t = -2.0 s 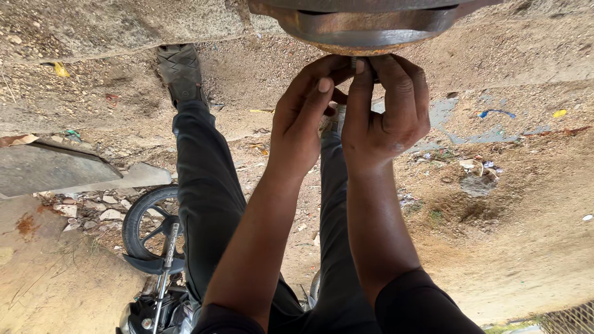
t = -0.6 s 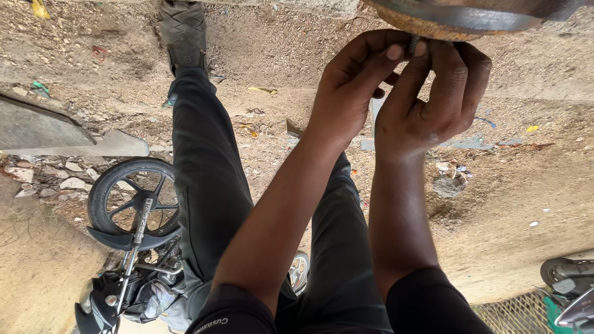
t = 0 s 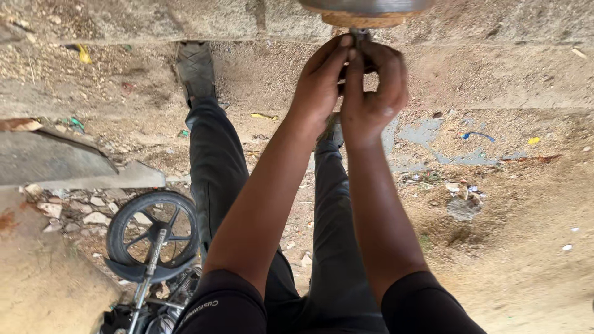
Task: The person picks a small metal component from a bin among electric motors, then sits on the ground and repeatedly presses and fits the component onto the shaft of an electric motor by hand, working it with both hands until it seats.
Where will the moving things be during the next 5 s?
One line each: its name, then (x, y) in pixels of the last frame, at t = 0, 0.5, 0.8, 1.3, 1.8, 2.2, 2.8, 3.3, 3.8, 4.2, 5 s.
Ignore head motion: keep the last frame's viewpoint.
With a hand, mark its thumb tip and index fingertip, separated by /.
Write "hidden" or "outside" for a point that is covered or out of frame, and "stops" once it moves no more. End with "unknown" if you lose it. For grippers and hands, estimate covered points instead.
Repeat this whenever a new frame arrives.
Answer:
left hand: (343, 43)/(356, 35) (339, 46)/(353, 48) (339, 53)/(351, 52) (339, 52)/(352, 57) (337, 54)/(349, 59) (336, 58)/(345, 64) (336, 60)/(342, 67) (336, 54)/(344, 51) (333, 53)/(341, 49) (332, 54)/(339, 55) (358, 54)/(358, 42)
right hand: (357, 46)/(365, 42) (360, 53)/(368, 49) (364, 51)/(372, 45) (365, 50)/(372, 43) (362, 49)/(370, 44) (357, 56)/(365, 55) (358, 55)/(361, 58) (358, 49)/(357, 51) (355, 45)/(355, 51) (354, 43)/(355, 50) (380, 32)/(383, 39)

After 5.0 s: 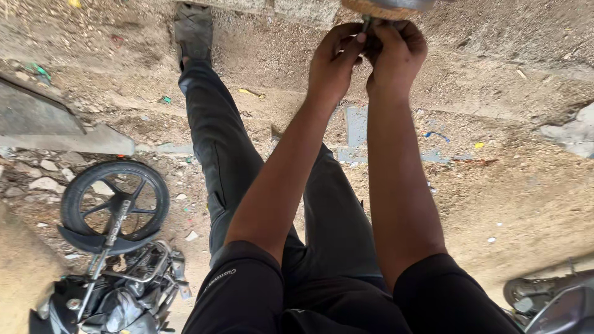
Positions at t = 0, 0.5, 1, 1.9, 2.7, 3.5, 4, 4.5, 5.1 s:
small metal shaft key: (366, 27) (373, 24) (380, 16) (383, 26) (388, 26) (395, 14) (410, 3) (409, 5) (406, 7)
left hand: (360, 38)/(360, 28) (374, 57)/(366, 23) (375, 42)/(378, 21) (374, 36)/(379, 30) (378, 34)/(384, 25) (382, 28)/(388, 15) (389, 27)/(398, 5) (392, 26)/(402, 8) (393, 27)/(402, 10)
right hand: (383, 22)/(385, 28) (391, 23)/(392, 22) (396, 18)/(392, 16) (402, 28)/(400, 24) (409, 17)/(405, 18) (418, 7)/(413, 12) outside outside/(430, 4) (422, 5)/(423, 5)

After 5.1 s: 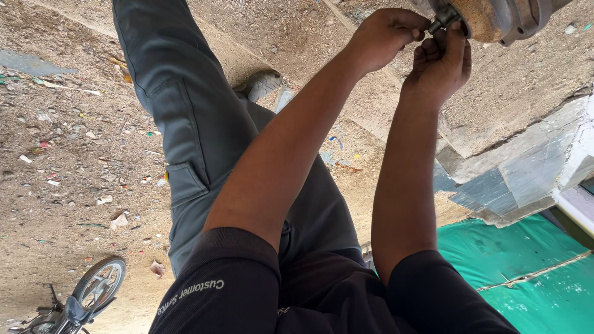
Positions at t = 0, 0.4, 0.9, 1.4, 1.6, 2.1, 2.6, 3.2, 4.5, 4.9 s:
small metal shaft key: (438, 21) (435, 24) (435, 26) (435, 24) (436, 24) (436, 25) (434, 66) outside outside outside
left hand: (416, 33)/(426, 22) (414, 33)/(425, 23) (414, 32)/(422, 25) (418, 30)/(425, 21) (416, 32)/(425, 22) (416, 33)/(424, 23) (429, 62)/(433, 52) outside outside outside
right hand: (460, 28)/(452, 28) (459, 29)/(453, 29) (463, 29)/(452, 27) (462, 28)/(455, 26) (463, 28)/(456, 24) (463, 26)/(454, 26) (445, 79)/(442, 76) outside outside outside

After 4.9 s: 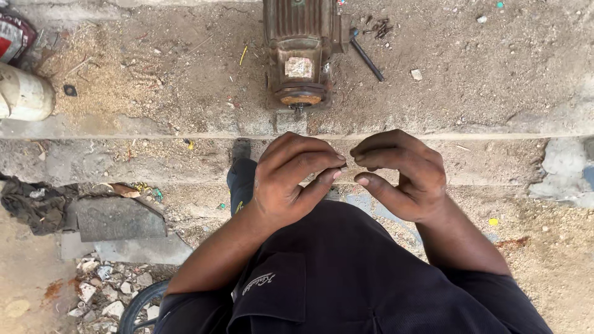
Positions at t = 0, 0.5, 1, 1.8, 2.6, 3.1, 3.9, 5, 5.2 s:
small metal shaft key: (343, 169) (355, 166) (355, 165) (350, 157) (358, 158) (362, 155) (359, 165) (353, 161) (354, 164)
left hand: (337, 170)/(338, 161) (351, 175)/(348, 163) (346, 162)/(349, 163) (340, 155)/(347, 156) (350, 163)/(353, 153) (355, 165)/(355, 156) (357, 169)/(350, 163) (344, 160)/(350, 153) (345, 167)/(350, 160)
right hand: (358, 179)/(366, 162) (363, 171)/(366, 160) (356, 175)/(362, 155) (353, 168)/(356, 147) (361, 163)/(359, 150) (371, 156)/(363, 143) (360, 160)/(363, 156) (354, 173)/(361, 152) (354, 175)/(359, 156)

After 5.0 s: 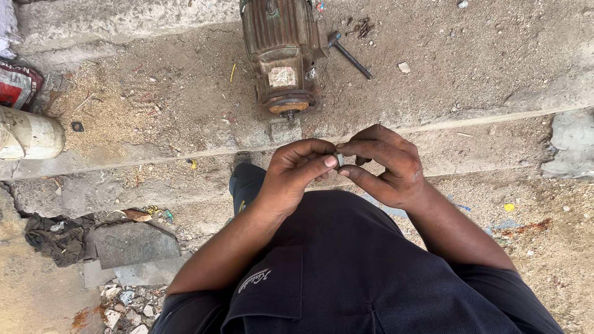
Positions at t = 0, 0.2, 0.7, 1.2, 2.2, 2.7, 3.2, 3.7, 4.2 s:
small metal shaft key: (339, 160) (340, 162) (322, 180) (322, 178) (321, 179) (273, 157) (227, 137) (195, 119) (185, 95)
left hand: (330, 159)/(336, 152) (332, 166)/(337, 159) (319, 182)/(324, 181) (318, 182)/(321, 180) (320, 181)/(320, 181) (297, 168)/(299, 162) (231, 143)/(236, 141) (195, 124)/(207, 125) (186, 104)/(192, 107)
right hand: (340, 172)/(342, 149) (341, 173)/(343, 154) (325, 188)/(319, 174) (321, 186)/(317, 172) (321, 185)/(314, 168) (299, 166)/(283, 154) (218, 136)/(215, 124) (187, 120)/(185, 103) (176, 95)/(172, 75)

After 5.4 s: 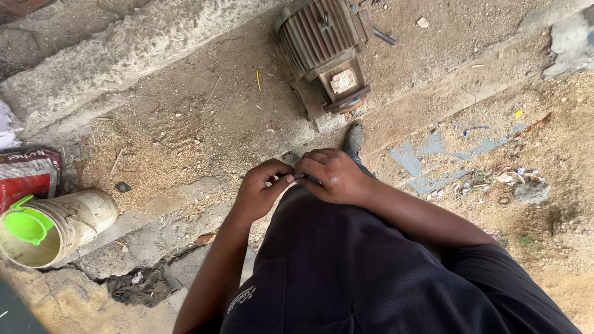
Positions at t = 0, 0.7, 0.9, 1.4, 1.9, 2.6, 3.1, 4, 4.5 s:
small metal shaft key: (295, 177) hidden hidden hidden hidden hidden (306, 162) (313, 151) (303, 147)
left hand: (292, 178)/(291, 175) (291, 182)/(287, 177) (290, 182)/(287, 176) (290, 180)/(286, 175) (288, 180)/(289, 174) (293, 181)/(299, 177) (306, 164)/(307, 156) (316, 142)/(328, 144) (304, 136)/(315, 137)
right hand: (301, 183)/(301, 171) (302, 187)/(298, 176) (301, 187)/(295, 177) (300, 184)/(298, 172) (298, 186)/(294, 175) (306, 188)/(299, 183) (311, 169)/(303, 161) (304, 160)/(299, 158) (299, 152)/(295, 148)

